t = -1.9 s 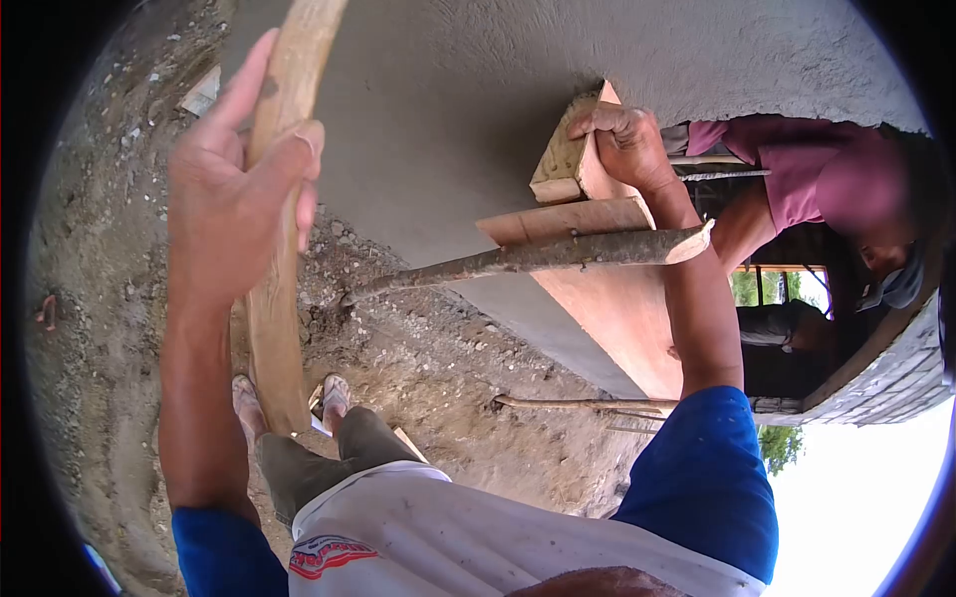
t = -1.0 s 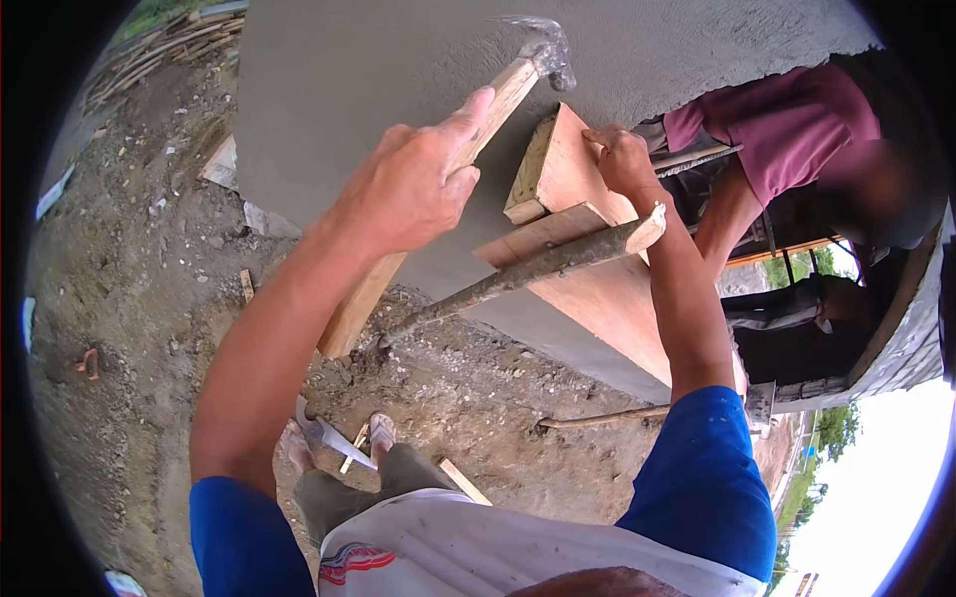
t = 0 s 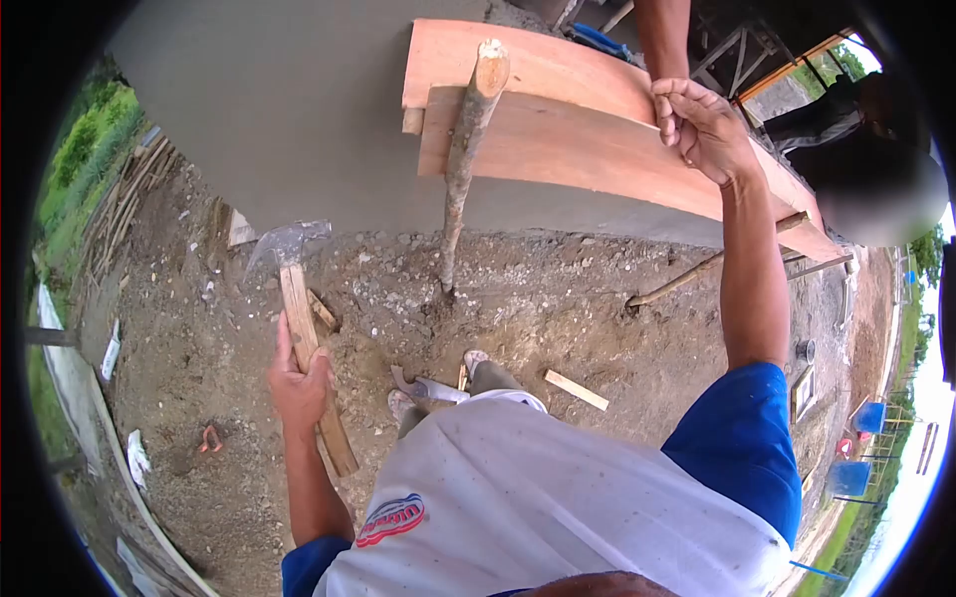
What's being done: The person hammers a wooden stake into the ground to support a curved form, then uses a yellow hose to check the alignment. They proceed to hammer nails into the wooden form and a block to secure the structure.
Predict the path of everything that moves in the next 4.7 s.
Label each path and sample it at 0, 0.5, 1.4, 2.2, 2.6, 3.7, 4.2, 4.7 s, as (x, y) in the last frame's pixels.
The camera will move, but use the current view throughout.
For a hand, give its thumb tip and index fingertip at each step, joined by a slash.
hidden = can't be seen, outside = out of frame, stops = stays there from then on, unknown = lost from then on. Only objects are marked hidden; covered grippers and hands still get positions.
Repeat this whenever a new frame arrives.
claw hammer with wooden handle: (303, 331) (366, 471) (563, 485) (518, 492) (574, 514) (628, 464) (630, 464) (664, 455)
metal nail: hidden hidden hidden hidden hidden hidden (642, 440) (665, 469)
left hand: (320, 348)/(284, 308) (377, 476)/(366, 448) (560, 501)/(564, 474) (510, 502)/(512, 491) (570, 526)/(569, 513) (633, 477)/(627, 469) (637, 475)/(629, 466) (668, 465)/(660, 460)
right hand: (670, 96)/(652, 94) (569, 360)/(564, 353) (643, 534)/(641, 532) (587, 588)/(583, 589) (589, 581)/(585, 584) (627, 462)/(628, 462) (643, 442)/(642, 443) (669, 473)/(669, 475)

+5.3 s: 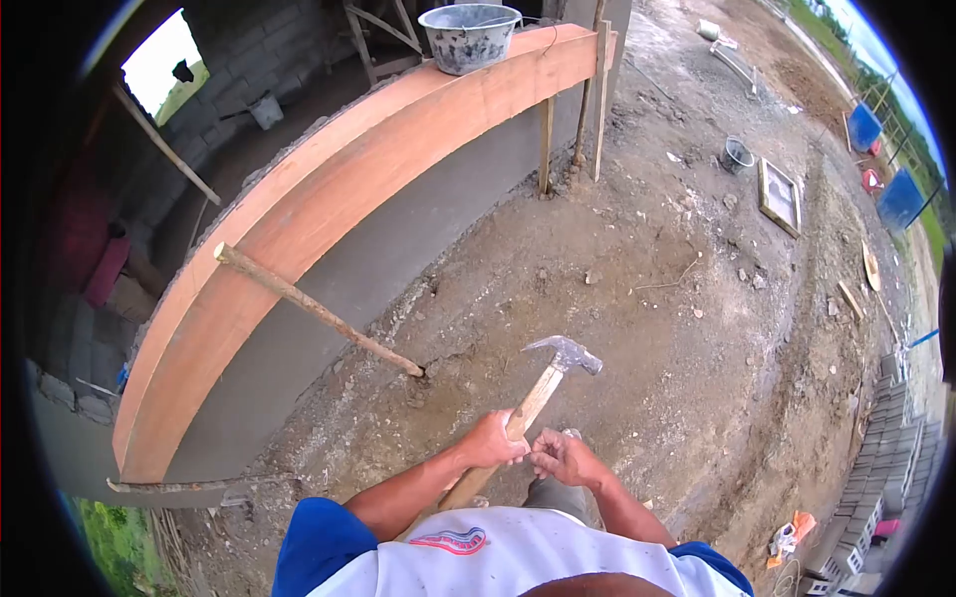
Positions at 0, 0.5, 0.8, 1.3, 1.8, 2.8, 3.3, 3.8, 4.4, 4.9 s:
claw hammer with wooden handle: (518, 421) (594, 236) (608, 129) (612, 43) (605, 39) (565, 36) (555, 17) (544, 11) (543, 1) outside
metal nail: (567, 427) (612, 261) (628, 152) (634, 58) (635, 8) (523, 16) (533, 20) hidden hidden hidden
left hand: (526, 445)/(523, 432) (612, 260)/(603, 254) (622, 144)/(617, 141) (629, 52)/(623, 52) (621, 43)/(611, 44) (582, 37)/(575, 40) (566, 16)/(556, 19) (551, 13)/(534, 10) (552, 4)/(537, 0) (552, 0)/outside
right hand: (534, 457)/(539, 457) (658, 285)/(652, 279) (634, 160)/(632, 166) (641, 63)/(640, 65) (641, 11)/(640, 12) (528, 15)/(527, 16) (532, 19)/(531, 21) stops

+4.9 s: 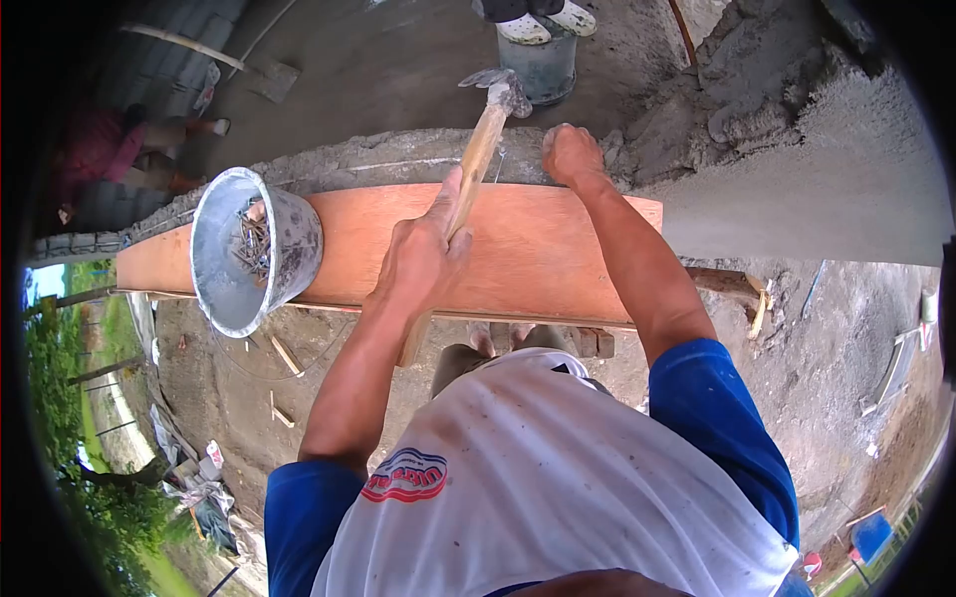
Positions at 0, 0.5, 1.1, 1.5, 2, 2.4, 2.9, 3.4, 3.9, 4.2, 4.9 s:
claw hammer with wooden handle: (460, 201) (406, 258) (374, 304) (421, 270) (465, 206) (477, 198) (480, 197) (481, 188) (489, 200) (483, 201) (482, 207)
left hand: (461, 234)/(448, 173) (410, 291)/(391, 236) (381, 334)/(361, 287) (422, 302)/(410, 245) (461, 237)/(458, 182) (474, 223)/(473, 172) (473, 231)/(474, 176) (478, 223)/(476, 164) (480, 233)/(482, 181) stops
right hand: (551, 150)/(551, 147) (547, 151)/(551, 149) (546, 145)/(551, 143) (528, 143)/(536, 144) (533, 160)/(544, 162) (533, 158)/(544, 166) stops

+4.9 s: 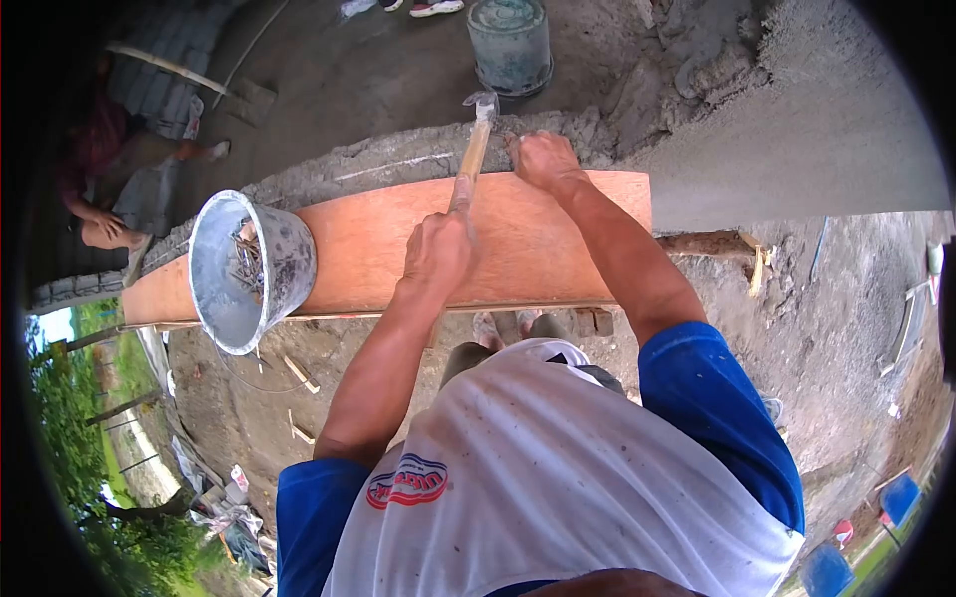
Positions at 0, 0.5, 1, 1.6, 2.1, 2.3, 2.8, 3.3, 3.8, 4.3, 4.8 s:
claw hammer with wooden handle: (462, 197) (429, 260) (468, 238) (421, 256) (426, 250) (416, 233) (414, 254) (405, 226) (431, 235) (438, 224) (466, 242)
metal nail: hidden hidden (621, 244) (534, 168) (508, 178) (512, 175) (512, 177) (513, 179) hidden hidden hidden
left hand: (462, 226)/(456, 177) (437, 296)/(420, 249) (461, 266)/(452, 229) (427, 284)/(419, 254) (429, 275)/(415, 249) (424, 256)/(408, 240) (424, 273)/(408, 256) (422, 246)/(404, 232) (431, 253)/(417, 233) (436, 247)/(423, 226) (437, 263)/(425, 239)
right hand: (514, 146)/(524, 154) (515, 143)/(517, 143) (624, 237)/(618, 236) (533, 164)/(535, 163) (509, 181)/(513, 179) (509, 180)/(515, 180) (536, 175)/(545, 169) (537, 174)/(550, 166) (539, 172)/(548, 165) (543, 165)/(550, 160) (541, 174)/(553, 164)

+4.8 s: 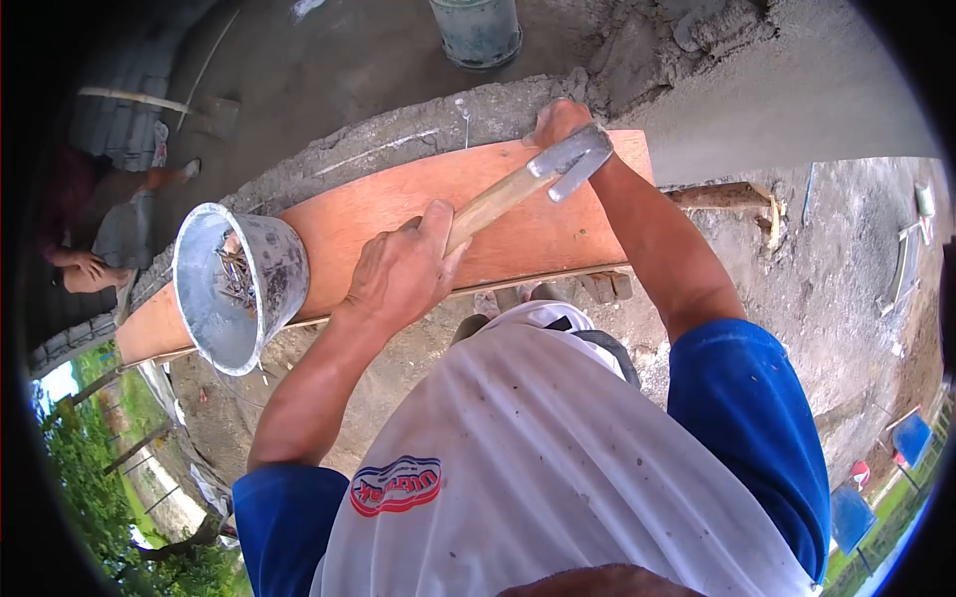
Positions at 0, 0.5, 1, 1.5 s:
claw hammer with wooden handle: (471, 218) (423, 204) (427, 215) (455, 279)
left hand: (442, 245)/(425, 221) (424, 232)/(409, 211) (434, 240)/(416, 229) (460, 304)/(446, 297)
right hand: (534, 140)/(545, 129) (533, 137)/(545, 126) (536, 141)/(546, 135) (673, 246)/(682, 247)

